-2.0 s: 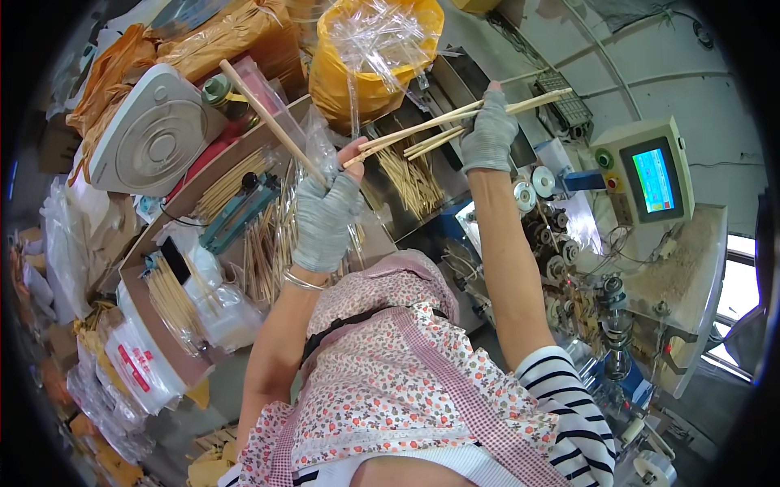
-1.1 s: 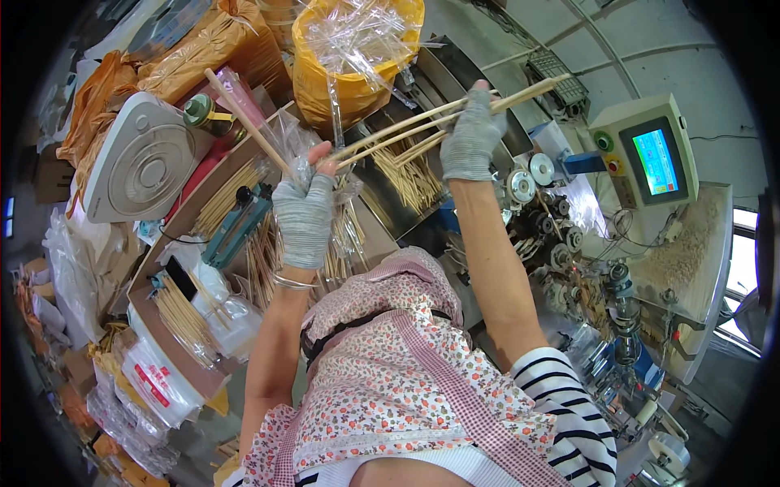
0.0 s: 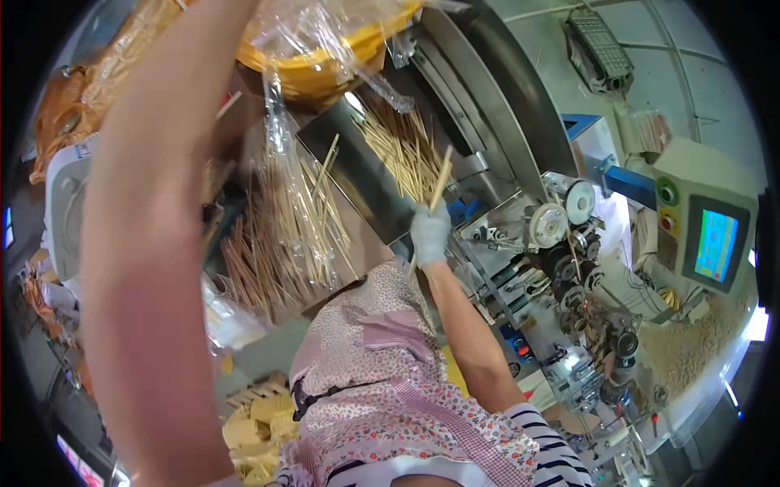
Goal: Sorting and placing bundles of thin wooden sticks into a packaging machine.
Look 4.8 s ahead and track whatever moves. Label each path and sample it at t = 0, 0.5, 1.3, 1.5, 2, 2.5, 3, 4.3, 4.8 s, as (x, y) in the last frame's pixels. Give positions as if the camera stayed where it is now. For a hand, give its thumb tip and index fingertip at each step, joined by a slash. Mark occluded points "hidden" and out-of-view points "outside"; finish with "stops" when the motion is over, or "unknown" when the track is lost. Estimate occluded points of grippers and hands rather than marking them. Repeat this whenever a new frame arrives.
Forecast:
bunch of bare wooden sticks: (433, 209) (472, 160) hidden hidden hidden hidden hidden hidden hidden
bunch of plastic-wrapped wooden sticks: hidden hidden hidden hidden hidden hidden hidden (248, 242) (236, 275)
left hand: outside (177, 198)/(167, 186) (305, 315)/(302, 313) (289, 291)/(284, 290) (312, 286)/(311, 286) (322, 281)/(322, 282) (316, 266)/(311, 265) (251, 239)/(261, 236) (239, 269)/(248, 262)
right hand: (438, 207)/(443, 202) (436, 153)/(450, 151) (423, 126)/(424, 101) (416, 124)/(430, 100) (398, 196)/(399, 191) (401, 167)/(401, 161) (395, 168)/(396, 163) (294, 262)/(299, 256) (285, 303)/(284, 295)

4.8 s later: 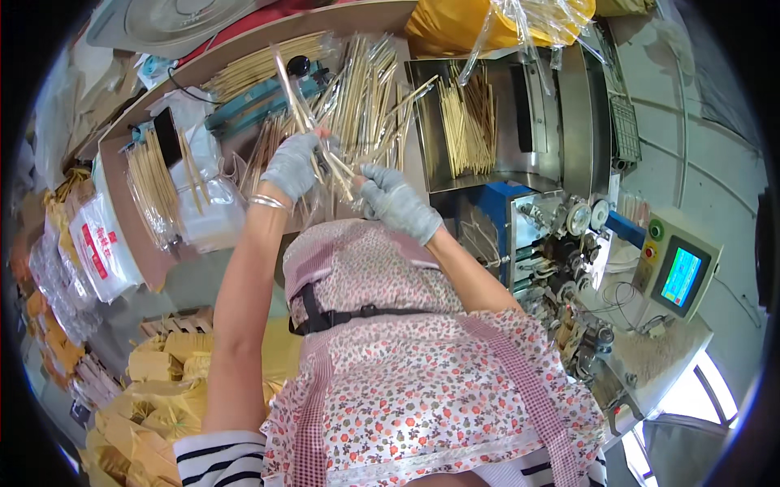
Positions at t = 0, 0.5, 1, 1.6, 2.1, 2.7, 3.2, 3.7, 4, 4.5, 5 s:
bunch of plastic-wrapped wooden sticks: (312, 134) (310, 141) (319, 106) (373, 135) (394, 148) (411, 163) (415, 128) (412, 122) (402, 130) (383, 170) (405, 147)
left hand: (315, 132)/(326, 132) (316, 131)/(332, 131) (344, 123)/(364, 118) (378, 175)/(379, 161) (391, 185)/(401, 189) (414, 204)/(415, 197) (414, 147)/(424, 154) (417, 140)/(419, 148) (423, 155)/(422, 156) (399, 181)/(406, 185) (430, 176)/(421, 175)
right hand: (362, 183)/(357, 178) (362, 217)/(356, 203) (432, 88)/(405, 88) (380, 111)/(383, 104) (447, 132)/(464, 88) (450, 137)/(429, 121) (463, 91)/(443, 72) (452, 86)/(433, 75) (452, 110)/(441, 113) (412, 206)/(417, 202) (469, 117)/(462, 120)

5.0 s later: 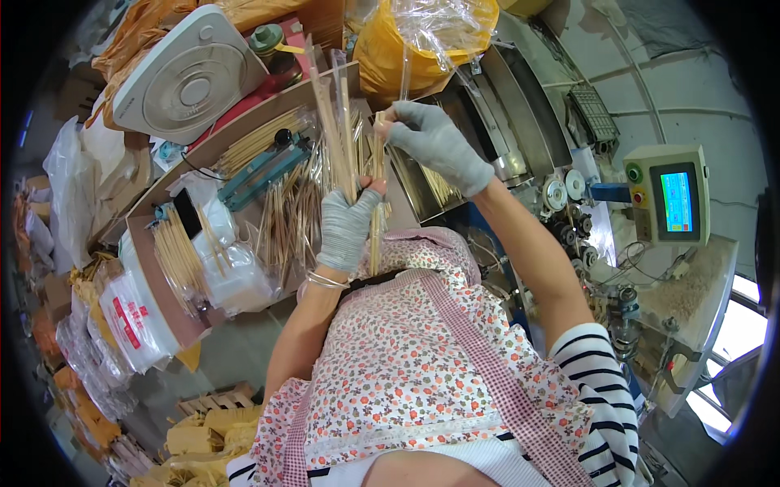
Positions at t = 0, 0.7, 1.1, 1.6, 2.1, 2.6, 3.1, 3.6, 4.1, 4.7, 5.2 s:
bunch of plastic-wrapped wooden sticks: (356, 164) (350, 156) (363, 163) (353, 176) (342, 202) (352, 191) (361, 187) (362, 184) (362, 182) (311, 184) (283, 167)
bunch of bare wooden sticks: hidden hidden hidden hidden hidden hidden (470, 88) (474, 90) (416, 140) (498, 80) (472, 164)
left hand: (382, 181)/(377, 184) (364, 189)/(372, 205) (382, 194)/(383, 208) (349, 183)/(361, 182) (325, 173)/(346, 163) (359, 182)/(374, 189) (372, 189)/(383, 201) (368, 188)/(383, 201) (371, 183)/(389, 196) (321, 174)/(344, 169) (282, 147)/(314, 141)
right hand: (389, 126)/(389, 132) (372, 83)/(346, 83) (359, 92)/(339, 111) (360, 117)/(359, 133) (347, 216)/(356, 220) (394, 142)/(396, 152) (474, 14)/(459, 21) (457, 22)/(447, 31) (371, 109)/(379, 116) (509, 2)/(508, 16) (469, 106)/(470, 115)

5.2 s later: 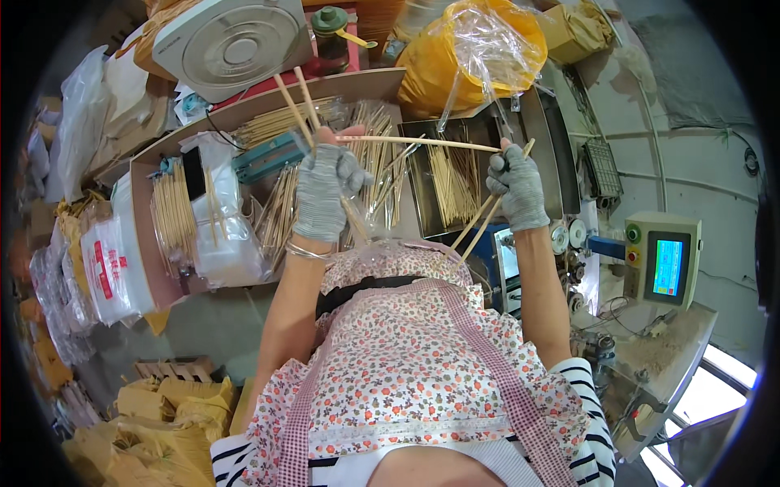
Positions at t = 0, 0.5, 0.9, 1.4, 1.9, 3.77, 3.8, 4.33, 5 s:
bunch of plastic-wrapped wooden sticks: (327, 152) (304, 148) (342, 134) (400, 203) (472, 23) hidden hidden hidden hidden
bunch of bare wooden sticks: (497, 195) (501, 199) (422, 178) (504, 137) (461, 200) hidden hidden hidden hidden
bunch of plastic-wrapped wooden sticks: hidden hidden hidden hidden hidden (289, 179) (290, 177) (315, 161) (314, 138)
left hand: (333, 132)/(362, 135) (306, 123)/(327, 137) (362, 135)/(379, 151) (409, 216)/(411, 231) (481, 31)/(485, 50) (295, 169)/(294, 163) (298, 165)/(300, 160) (297, 125)/(311, 123) (313, 84)/(326, 90)
right hand: (509, 141)/(507, 150) (505, 146)/(504, 148) (402, 176)/(402, 156) (548, 97)/(533, 98) (455, 175)/(462, 177) (373, 206)/(374, 203) (371, 206)/(372, 203) (385, 193)/(378, 201) (380, 205)/(365, 216)

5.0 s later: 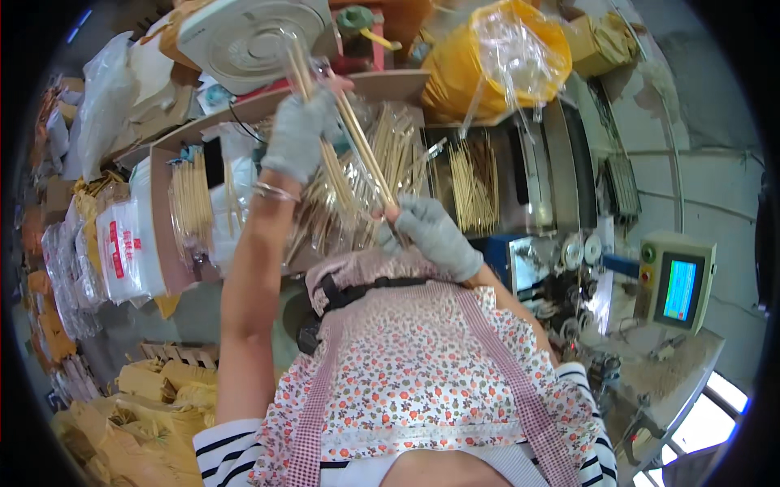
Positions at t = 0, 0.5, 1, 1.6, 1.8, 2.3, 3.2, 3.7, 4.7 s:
bunch of plastic-wrapped wooden sticks: (335, 134) (329, 138) (326, 143) (339, 151) (352, 169) (360, 160) (266, 198) (366, 164) (300, 172)
bunch of bare wooden sticks: hidden hidden hidden hidden hidden (419, 72) (372, 204) (442, 136) (458, 180)
left hand: (337, 80)/(349, 87) (316, 62)/(323, 68) (309, 68)/(318, 73) (342, 98)/(350, 105) (369, 139)/(375, 149) (391, 144)/(396, 153) (265, 154)/(279, 155) (407, 151)/(407, 159) (284, 110)/(308, 115)
right hand: (397, 207)/(382, 216) (402, 204)/(380, 213) (399, 220)/(371, 223) (386, 225)/(376, 237) (399, 194)/(392, 203) (458, 18)/(445, 31) (382, 212)/(378, 204) (424, 136)/(411, 108) (496, 111)/(472, 120)

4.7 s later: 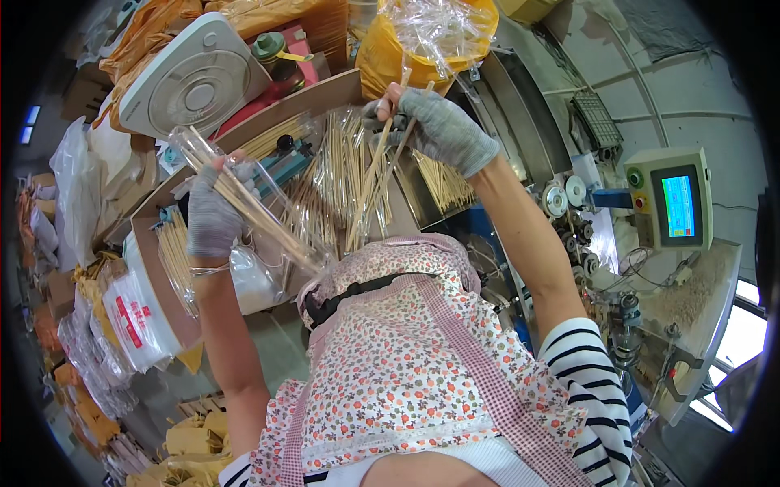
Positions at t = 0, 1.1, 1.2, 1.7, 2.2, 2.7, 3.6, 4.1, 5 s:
bunch of plastic-wrapped wooden sticks: (250, 205) (305, 186) (306, 183) (298, 191) (292, 191) (293, 189) (302, 170) (256, 173) (188, 217)
bunch of bare wooden sticks: (388, 164) (359, 167) (368, 173) (364, 195) (376, 195) (495, 74) (367, 202) (364, 200) (403, 154)
clear plastic wrappers: hidden hidden (329, 144) (329, 150) (340, 170) (432, 34) hidden hidden hidden
left hand: (219, 156)/(242, 152) (304, 138)/(318, 135) (301, 140)/(320, 133) (293, 151)/(305, 136) (270, 143)/(287, 139) (263, 141)/(281, 137) (278, 115)/(287, 120) (245, 128)/(253, 129) (123, 194)/(126, 201)
right hand: (401, 85)/(382, 103) (322, 169)/(321, 141) (328, 174)/(326, 151) (323, 189)/(320, 178) (331, 188)/(334, 188) (432, 6)/(461, 14) (318, 193)/(322, 204) (311, 184)/(324, 201) (396, 151)/(397, 154)

